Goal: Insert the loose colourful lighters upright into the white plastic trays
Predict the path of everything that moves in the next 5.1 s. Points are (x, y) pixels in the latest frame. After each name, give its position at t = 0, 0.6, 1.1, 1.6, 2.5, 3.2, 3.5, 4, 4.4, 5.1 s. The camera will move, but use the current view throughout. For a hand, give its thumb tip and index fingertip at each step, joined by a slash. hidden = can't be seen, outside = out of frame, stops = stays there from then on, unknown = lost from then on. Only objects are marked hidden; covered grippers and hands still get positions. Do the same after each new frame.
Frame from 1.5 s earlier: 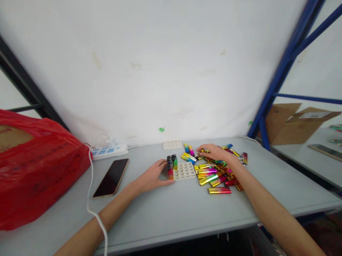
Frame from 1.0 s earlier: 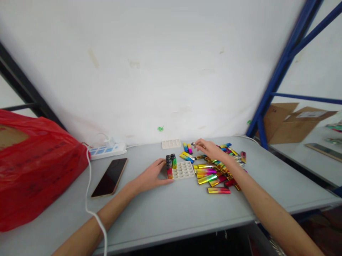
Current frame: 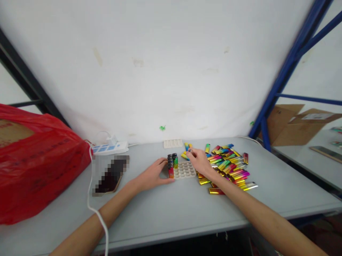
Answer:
silver and gold lighter: (191, 151) (189, 156) (188, 157) (177, 165) stops
blue and gold lighter: (186, 146) (186, 146) (186, 146) (186, 146) (186, 146) (186, 146) (186, 146) (192, 147) (190, 149) (189, 155)
right hand: (184, 151)/(193, 159) (181, 156)/(190, 163) (181, 156)/(184, 161) (175, 166)/(179, 166) (192, 153)/(193, 156) (197, 153)/(196, 150) (197, 154)/(197, 153) (193, 142)/(193, 145) (186, 146)/(188, 153) (182, 152)/(187, 160)

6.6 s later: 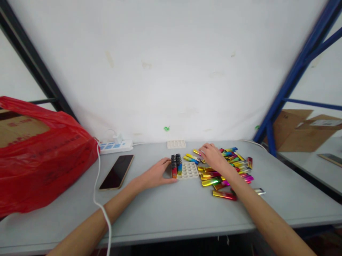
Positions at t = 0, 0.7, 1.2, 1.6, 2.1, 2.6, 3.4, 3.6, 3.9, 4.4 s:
magenta and gold lighter: (199, 153) (203, 148) (198, 148) (197, 156) (188, 168) (182, 171) (179, 172) stops
blue and gold lighter: (208, 159) (208, 159) (208, 159) (208, 159) (208, 159) (208, 159) (206, 158) (206, 151) (202, 149) (199, 154)
right hand: (199, 152)/(199, 153) (200, 147)/(202, 146) (192, 147)/(192, 152) (189, 153)/(195, 162) (181, 164)/(189, 170) (178, 173)/(183, 170) (206, 161)/(202, 158) (203, 154)/(202, 153) (199, 147)/(198, 149) (195, 148)/(195, 156)

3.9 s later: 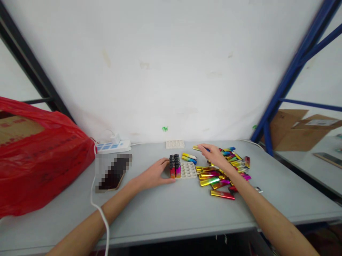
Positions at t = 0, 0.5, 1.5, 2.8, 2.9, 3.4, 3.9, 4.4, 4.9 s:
blue and gold lighter: (200, 149) (197, 154) (188, 156) (182, 162) stops
silver and gold lighter: (190, 156) (190, 156) hidden (191, 158) (192, 158) (198, 153) (196, 152) (198, 155) (192, 157)
right hand: (198, 147)/(197, 149) (193, 148)/(194, 156) (186, 154)/(185, 159) (195, 159)/(192, 157) (197, 158)/(193, 155) (196, 146)/(196, 145) (191, 149)/(190, 150) (191, 152)/(200, 160) (186, 154)/(189, 161)

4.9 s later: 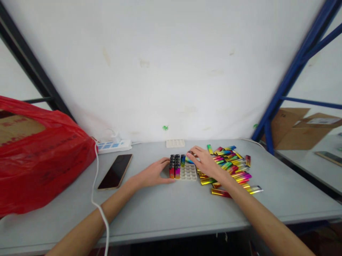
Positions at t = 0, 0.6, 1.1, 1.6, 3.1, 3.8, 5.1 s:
silver and gold lighter: (193, 156) (184, 164) (182, 163) (182, 163) (182, 163) hidden hidden
blue and gold lighter: (190, 161) (191, 160) (191, 159) (191, 155) (192, 152) (181, 163) (180, 164)
green and gold lighter: (210, 149) (210, 149) (210, 149) (210, 149) (210, 149) (210, 149) (200, 151)
right hand: (187, 153)/(190, 160) (181, 162)/(184, 165) (188, 159)/(189, 159) (190, 155)/(189, 156) (187, 152)/(190, 159) (179, 164)/(184, 166) (195, 143)/(200, 156)

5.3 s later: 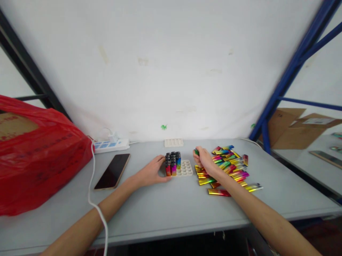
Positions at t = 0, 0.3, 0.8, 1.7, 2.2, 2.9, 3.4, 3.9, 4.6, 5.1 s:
green and gold lighter: (197, 153) (194, 153) (181, 165) stops
blue and gold lighter: hidden hidden hidden hidden (202, 152) (196, 150) (196, 150) (196, 152) (193, 152) (182, 169)
right hand: (194, 145)/(198, 157) (191, 144)/(188, 155) (179, 162)/(184, 166) (212, 153)/(215, 151) (197, 153)/(198, 149) (192, 150)/(191, 151) (192, 147)/(193, 153) (188, 148)/(195, 158) (188, 151)/(190, 158) (178, 168)/(186, 172)

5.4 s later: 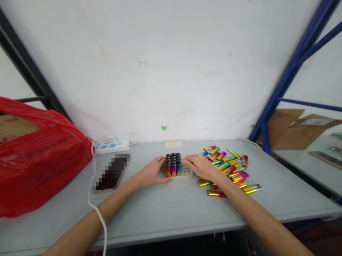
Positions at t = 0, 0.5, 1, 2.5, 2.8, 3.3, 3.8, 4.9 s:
red and gold lighter: (210, 148) (209, 148) (200, 149) (196, 154) (188, 155) (184, 160) stops
right hand: (182, 161)/(187, 167) (207, 151)/(205, 151) (195, 148)/(195, 147) (193, 145)/(196, 159) (186, 151)/(184, 157) (182, 157)/(183, 156) (192, 154)/(187, 152) (194, 145)/(196, 152)

